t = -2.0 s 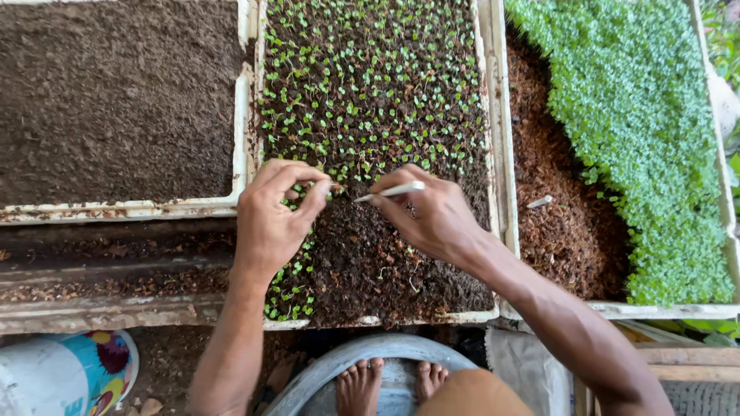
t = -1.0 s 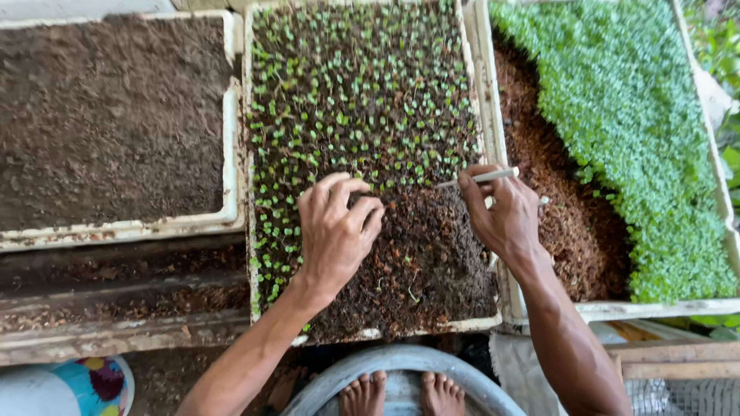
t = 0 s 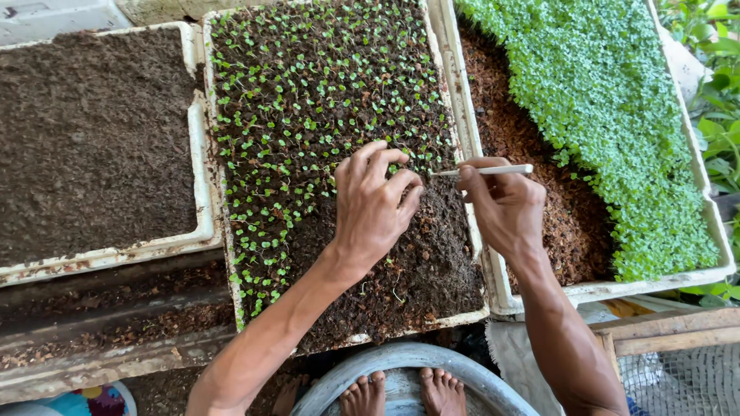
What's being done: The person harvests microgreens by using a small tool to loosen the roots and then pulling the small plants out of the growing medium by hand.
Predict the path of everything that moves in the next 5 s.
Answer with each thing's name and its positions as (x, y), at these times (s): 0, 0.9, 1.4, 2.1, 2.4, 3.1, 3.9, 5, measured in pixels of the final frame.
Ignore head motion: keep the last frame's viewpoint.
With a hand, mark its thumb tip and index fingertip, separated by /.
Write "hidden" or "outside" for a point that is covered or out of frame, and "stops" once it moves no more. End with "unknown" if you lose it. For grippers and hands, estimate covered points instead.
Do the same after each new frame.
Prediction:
white pointed hand tool: (483, 171) (474, 185) (467, 178) (459, 185) (459, 187) (465, 188) (464, 199) (479, 219)
left hand: (416, 187)/(412, 187) (403, 179)/(404, 178) (406, 179)/(405, 177) (399, 204)/(402, 201) (410, 211)/(411, 197) (412, 216)/(410, 201) (416, 216)/(408, 196) (375, 273)/(372, 268)
right hand: (466, 169)/(463, 168) (462, 186)/(455, 184) (455, 180)/(450, 178) (443, 187)/(442, 185) (444, 190)/(442, 184) (449, 190)/(446, 183) (449, 199)/(447, 189) (463, 216)/(459, 207)

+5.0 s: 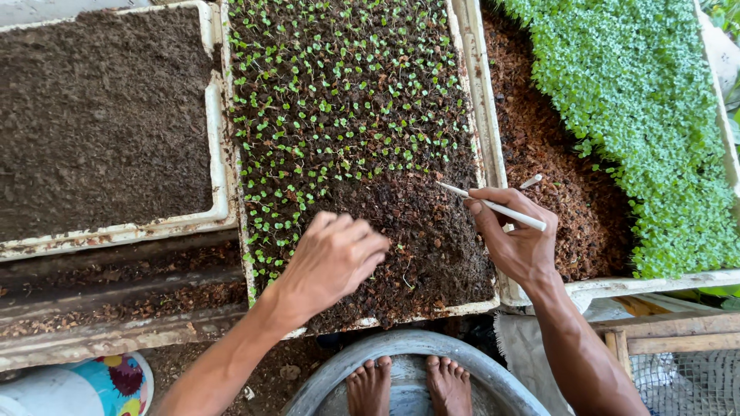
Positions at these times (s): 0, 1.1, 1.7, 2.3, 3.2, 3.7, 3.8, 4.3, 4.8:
white pointed hand tool: (493, 206) (485, 167) (505, 160) (472, 153) (496, 198) (490, 200) (489, 200) (480, 201) (500, 201)
tiny two-leaf seedling: hidden (363, 239) (370, 221) (435, 162) (462, 155) (459, 159) (459, 159) hidden hidden
left hand: (384, 256)/(382, 252) (358, 243)/(361, 240) (364, 221)/(366, 218) (423, 163)/(422, 162) (447, 160)/(448, 156) (445, 160)/(447, 154) (443, 158)/(448, 150) (445, 177)/(457, 169) (436, 174)/(444, 168)
right hand: (476, 203)/(472, 193) (472, 169)/(470, 170) (492, 163)/(490, 159) (467, 156)/(469, 156) (485, 197)/(480, 178) (476, 197)/(470, 182) (476, 197)/(469, 182) (476, 198)/(465, 187) (491, 196)/(481, 179)

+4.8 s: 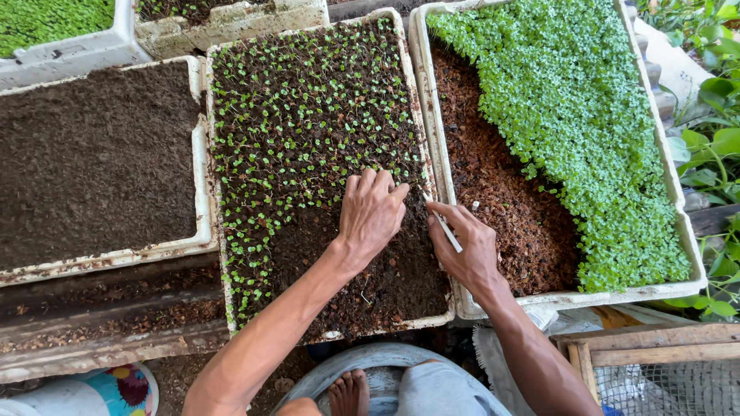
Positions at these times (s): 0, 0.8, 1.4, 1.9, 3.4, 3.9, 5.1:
white pointed hand tool: (443, 224) (427, 226) (442, 213) (510, 174) (487, 112) (465, 204) (445, 179)
tiny seedling with long pale stem: (365, 298) (365, 298) (365, 298) (369, 298) (357, 251) (343, 225) (350, 229)
left hand: (393, 199)/(401, 194) (386, 201)/(398, 199) (377, 195)/(385, 198) (366, 285)/(379, 274) (349, 256)/(357, 244) (332, 225)/(345, 218) (334, 225)/(336, 215)
right hand: (434, 220)/(425, 205) (419, 225)/(410, 211) (425, 209)/(418, 200) (494, 169)/(485, 166) (464, 115)/(471, 99) (453, 205)/(442, 204) (428, 180)/(437, 179)

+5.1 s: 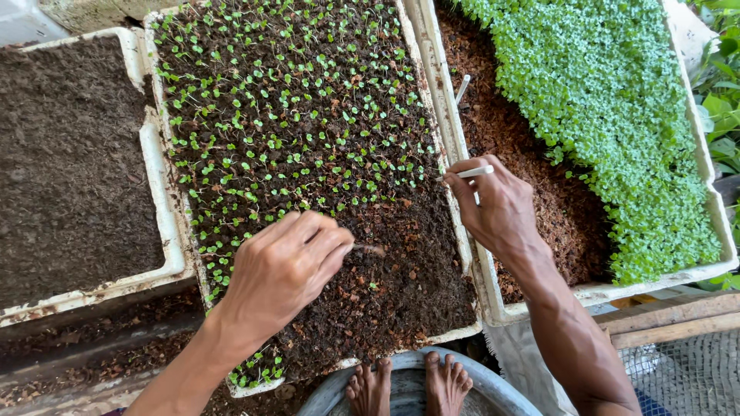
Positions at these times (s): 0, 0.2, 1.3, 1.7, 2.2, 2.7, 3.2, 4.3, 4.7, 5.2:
white pointed hand tool: (468, 173) (454, 174) (467, 222) (466, 223) (466, 221) (470, 221) (462, 216) (465, 228) (473, 226) (475, 234)
tiny seedling with long pale stem: (363, 247) (394, 219) (436, 173) stops
left hand: (345, 246)/(347, 234) (377, 225)/(371, 211) (423, 176)/(423, 173) (423, 173)/(429, 167) (421, 212)/(431, 208) (422, 212)/(432, 199) (418, 204)/(430, 191) (423, 203)/(432, 190) (413, 211)/(421, 197) (353, 278)/(374, 267)
right hand: (450, 176)/(457, 174) (436, 182)/(447, 174) (460, 229)/(454, 207) (457, 225)/(451, 205) (458, 216)/(450, 200) (457, 220)/(451, 201) (449, 213)/(442, 196) (455, 229)/(446, 209) (462, 234)/(456, 210) (468, 240)/(462, 223)

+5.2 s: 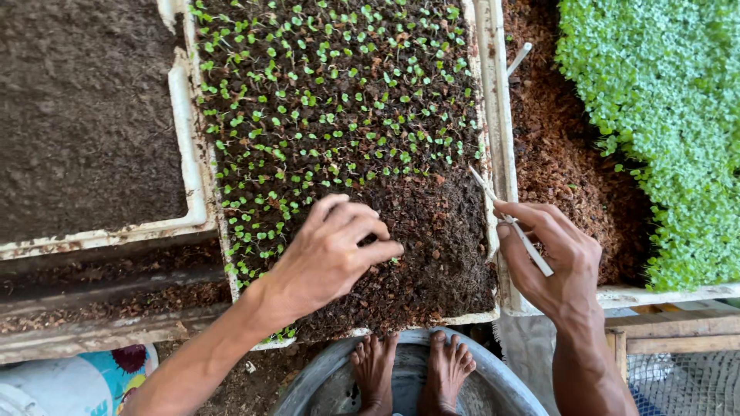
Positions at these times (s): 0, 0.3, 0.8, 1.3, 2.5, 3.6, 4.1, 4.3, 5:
white pointed hand tool: (511, 222) (494, 218) (535, 163) (463, 143) (307, 216) (305, 223) (357, 244) (330, 265) (312, 269)
tiny two-leaf seedling: (394, 261) (388, 250) (378, 228) (309, 226) (262, 228) (268, 229) (284, 209) stops
left hand: (374, 253)/(398, 244) (374, 249)/(386, 256) (366, 236)/(374, 220) (295, 233)/(298, 215) (249, 236)/(250, 228) (260, 238)/(260, 233) (288, 228)/(283, 229) (288, 225)/(286, 226) (284, 235)/(282, 220)
right hand: (502, 227)/(498, 208) (486, 226)/(482, 210) (499, 169)/(496, 154) (425, 152)/(428, 138) (303, 221)/(300, 216) (291, 226)/(292, 218) (346, 250)/(337, 236) (322, 277)/(314, 258) (307, 275)/(293, 262)

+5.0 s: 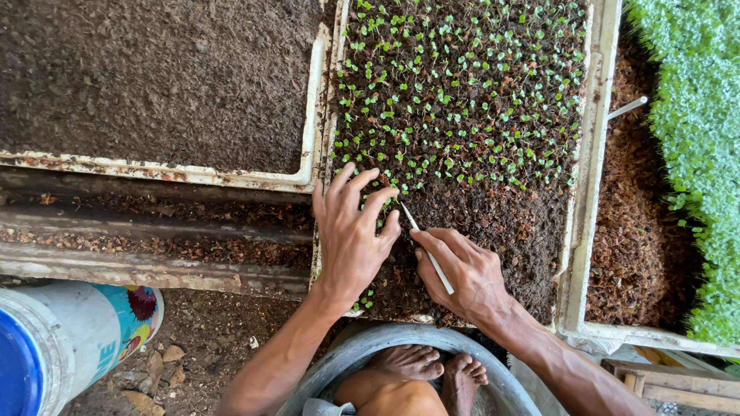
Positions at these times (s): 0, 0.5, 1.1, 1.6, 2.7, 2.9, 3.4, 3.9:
white pointed hand tool: (427, 247) (421, 245) (433, 244) (464, 263) (696, 252) (695, 241) (688, 233) (683, 226)
small clump of microgreens: hidden hidden (677, 196) (677, 196) (677, 196) (677, 196) (677, 196) (667, 181)
left hand: (392, 213)/(393, 199) (395, 230)/(400, 216) (395, 231)/(398, 217) (403, 229)/(405, 212) (661, 205)/(671, 182) (659, 204)/(655, 176) (658, 194)/(642, 147) (673, 176)/(660, 157)
right hand: (421, 252)/(410, 237) (412, 241)/(405, 232) (425, 247)/(414, 235) (458, 266)/(446, 249) (696, 255)/(698, 243) (693, 243)/(695, 231) (691, 232)/(688, 221) (686, 222)/(685, 208)

